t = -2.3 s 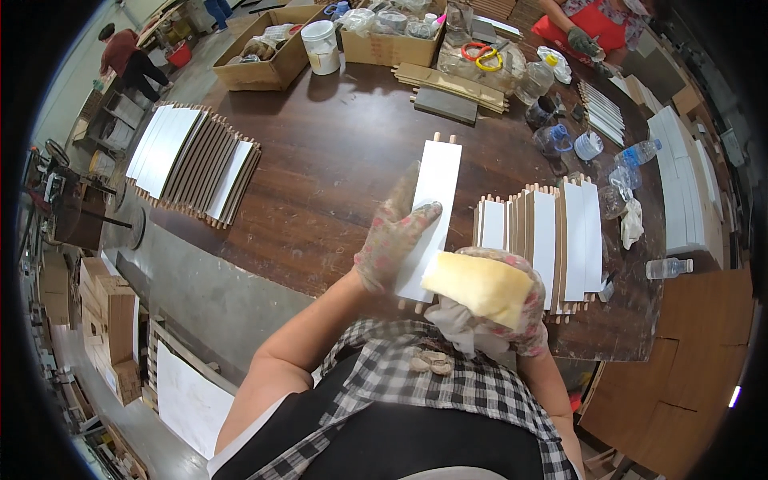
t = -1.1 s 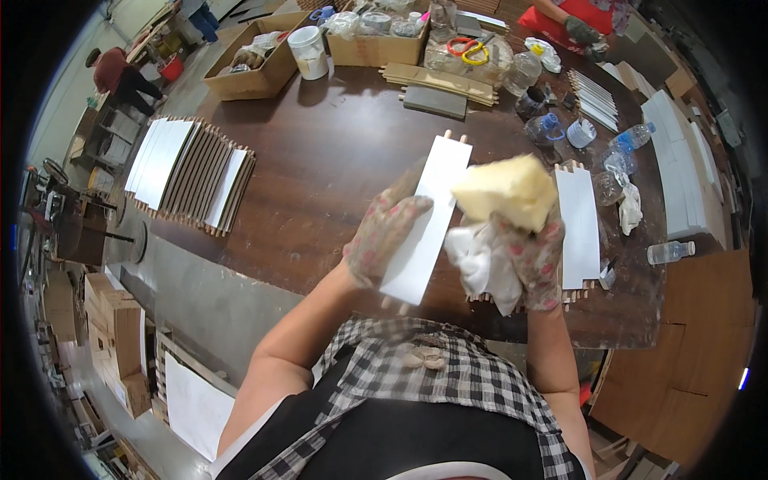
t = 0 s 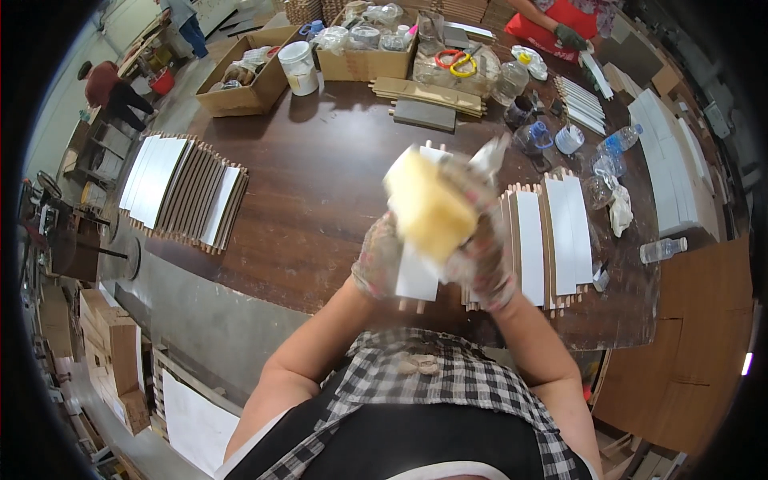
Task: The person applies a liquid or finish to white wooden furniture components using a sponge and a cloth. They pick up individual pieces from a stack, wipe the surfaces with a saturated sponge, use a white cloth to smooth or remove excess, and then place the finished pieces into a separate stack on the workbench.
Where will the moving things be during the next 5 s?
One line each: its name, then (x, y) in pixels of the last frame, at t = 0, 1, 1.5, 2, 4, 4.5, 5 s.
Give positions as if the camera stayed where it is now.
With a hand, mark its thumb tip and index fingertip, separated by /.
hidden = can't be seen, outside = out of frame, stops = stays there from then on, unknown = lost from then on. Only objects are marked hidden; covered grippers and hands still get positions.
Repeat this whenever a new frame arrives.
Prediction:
yellow sponge: (428, 206) (398, 217) (446, 179) (519, 193) (545, 255) (575, 243) (571, 246)
white cloth: (486, 162) (458, 188) (436, 243) (451, 254) (502, 269) (513, 264) (514, 281)
white doweled wooden panel: (420, 246) (406, 266) (410, 239) (358, 218) hidden hidden hidden
left hand: (414, 210)/(434, 192) (401, 210)/(410, 189) (398, 215)/(419, 201) (350, 197)/(360, 181) (498, 291)/(516, 271) (515, 283)/(516, 245) (501, 310)/(520, 265)
right hand: (435, 227)/(460, 171) (411, 234)/(412, 187) (438, 214)/(466, 161) (492, 232)/(499, 205) (511, 270)/(554, 225) (550, 258)/(549, 235) (528, 270)/(538, 243)

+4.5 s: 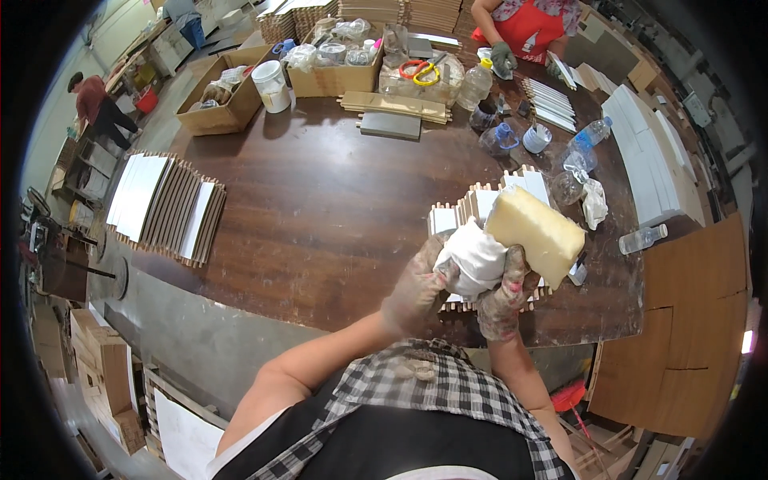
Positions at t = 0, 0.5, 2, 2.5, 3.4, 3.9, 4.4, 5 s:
yellow sponge: (535, 234) (530, 237) (597, 285) (538, 238) (476, 223) (432, 310) (398, 272) (493, 199)
white cloth: (472, 259) (475, 276) (556, 324) (509, 301) (457, 273) (427, 343) (453, 302) (475, 264)
white doweled wooden panel: hidden hidden (459, 243) (433, 292) (389, 279) (378, 235) (411, 213) (383, 284)
left hand: (471, 276)/(472, 240) (464, 305)/(480, 260) (465, 250)/(457, 231) (420, 262)/(448, 253) (391, 272)/(397, 245) (374, 229)/(381, 213) (405, 255)/(421, 234) (389, 270)/(417, 247)
right hand: (509, 250)/(508, 229) (488, 264)/(497, 237) (585, 303)/(579, 288) (520, 271)/(521, 255) (465, 253)/(483, 222) (439, 335)/(440, 279) (397, 293)/(436, 228) (495, 219)/(478, 202)

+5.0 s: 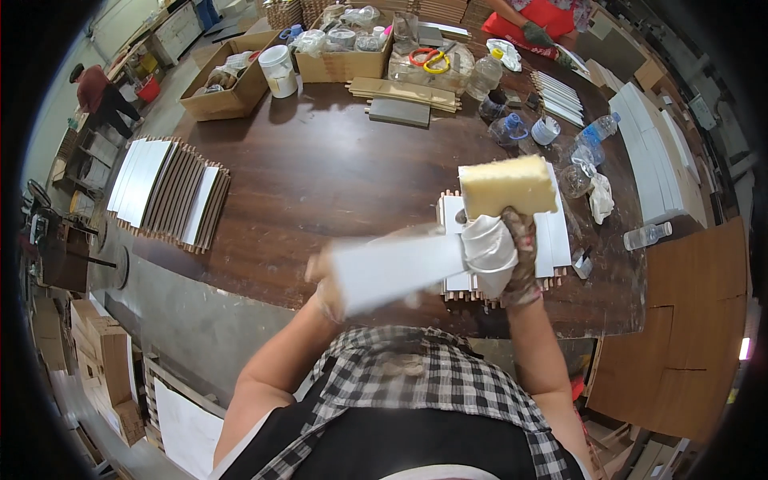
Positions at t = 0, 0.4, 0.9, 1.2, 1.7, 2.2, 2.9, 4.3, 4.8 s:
yellow sponge: (508, 187) (466, 202) (387, 213) (450, 227) (452, 265) (456, 260) (451, 255) (486, 213) (427, 268)
white cloth: (488, 252) (429, 254) (382, 273) (440, 293) (443, 312) (451, 309) (446, 307) (458, 268) (420, 298)
white doweled wooden panel: (398, 269) (416, 214) (387, 232) (369, 244) (370, 219) (363, 213) (364, 214) (371, 205) (387, 225)
left hand: (406, 254)/(433, 232) (428, 244)/(411, 204) (399, 281)/(415, 262) (348, 240)/(377, 232) (348, 198)/(384, 200) (343, 196)/(376, 197) (339, 193)/(383, 204) (352, 185)/(392, 186) (372, 206)/(397, 201)
right hand: (510, 208)/(492, 190) (471, 219)/(454, 205) (389, 240)/(385, 221) (442, 275)/(435, 237) (439, 291)/(456, 252) (446, 288)/(461, 250) (440, 287)/(453, 247) (480, 240)/(492, 213) (431, 295)/(446, 237)

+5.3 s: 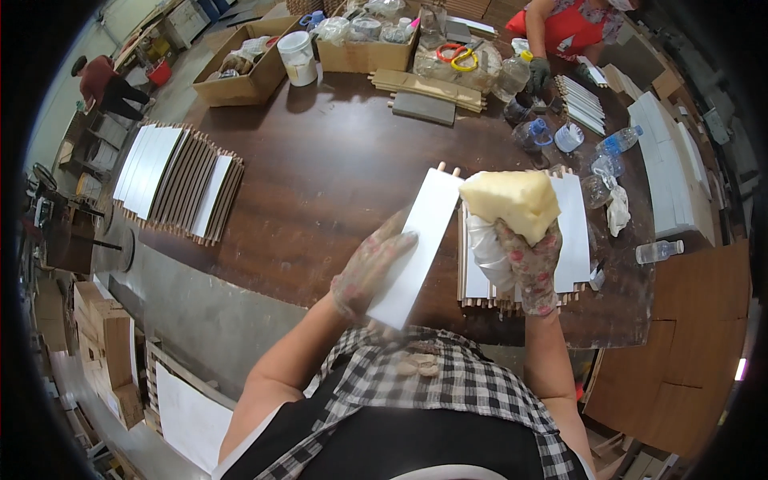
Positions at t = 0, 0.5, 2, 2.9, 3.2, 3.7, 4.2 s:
yellow sponge: (511, 202) (485, 263) (476, 262) (512, 232) (543, 202) hidden hidden
white cloth: (488, 250) (473, 309) (451, 305) (545, 271) (552, 255) hidden hidden
white doweled wooden panel: (415, 248) (410, 212) (410, 195) (421, 314) (408, 293) (230, 182) (228, 195)
left hand: (413, 246)/(416, 217) (407, 204)/(412, 190) (390, 175)/(424, 181) (413, 312)/(429, 301) (401, 295)/(413, 273) (246, 196)/(218, 168) (232, 186)/(225, 174)
right hand: (503, 217)/(524, 190) (470, 299)/(487, 252) (472, 297)/(484, 239) (526, 259)/(511, 209) (537, 231)/(545, 186) unknown

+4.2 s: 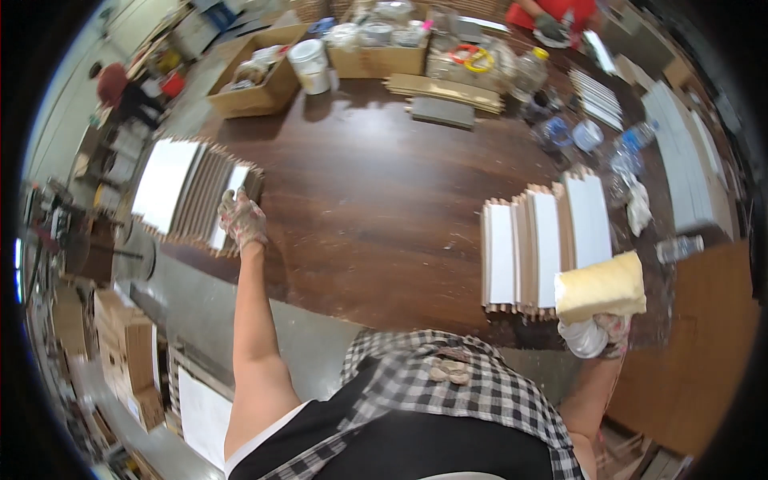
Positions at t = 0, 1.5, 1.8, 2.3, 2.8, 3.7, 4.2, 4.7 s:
yellow sponge: hidden hidden hidden (568, 284) (519, 273) (550, 207) (515, 260) (497, 245)
white cloth: hidden hidden hidden (544, 330) (514, 313) (531, 260) (508, 305) (477, 288)
white doweled wooden panel: (499, 254) (502, 254) (490, 245) (472, 231) (468, 263) (470, 258) (468, 221) (481, 231)
left hand: (254, 198)/(246, 186) (500, 289)/(472, 229) (481, 274)/(462, 230) (466, 261)/(456, 220) (445, 271)/(458, 237) (456, 255)/(455, 221) (462, 204)/(450, 187) (446, 220)/(481, 218)

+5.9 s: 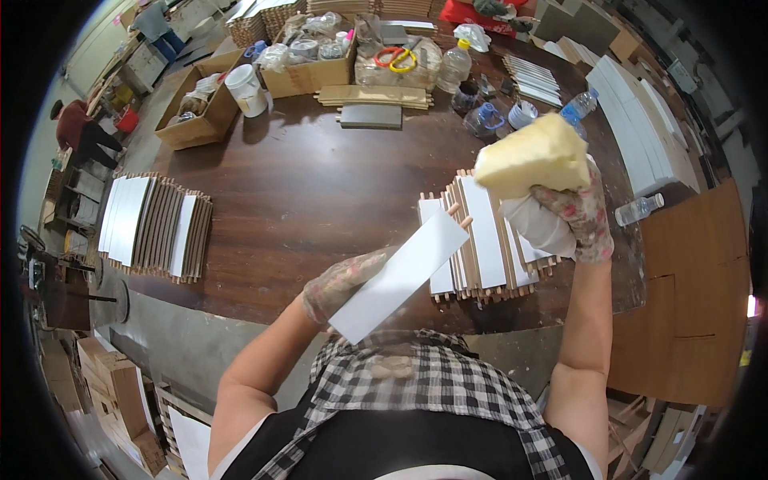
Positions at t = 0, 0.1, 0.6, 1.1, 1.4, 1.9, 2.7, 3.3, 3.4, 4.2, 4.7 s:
yellow sponge: (532, 157) (512, 171) (515, 200) (509, 203) (476, 192) (460, 172) (424, 227) (425, 193) (419, 188) (480, 210) (315, 160)
white cloth: (536, 224) (527, 233) (511, 261) (498, 263) (462, 267) (428, 232) (423, 278) (415, 250) (410, 245) (457, 277) (318, 219)
white doweled wooden panel: (400, 276) (400, 283) (373, 251) (371, 262) (403, 305) (373, 280) (359, 250) (342, 265) (346, 262) (337, 231) (335, 268)
left hand: (384, 250)/(412, 254) (387, 265)/(418, 260) (366, 224)/(392, 219) (362, 228)/(403, 223) (400, 266)/(428, 266) (399, 307)/(400, 280) (352, 237)/(339, 201) (340, 249)/(333, 208) (341, 247)/(337, 207) (325, 219)/(329, 193) (313, 228)/(345, 221)
right hand: (525, 194)/(535, 154) (513, 204)/(517, 156) (506, 228)/(525, 190) (487, 230)/(505, 199) (467, 224)/(475, 191) (463, 194)/(446, 184) (424, 258)/(430, 219) (415, 210)/(434, 179) (409, 224)/(423, 190) (459, 251)/(466, 222) (319, 185)/(333, 146)

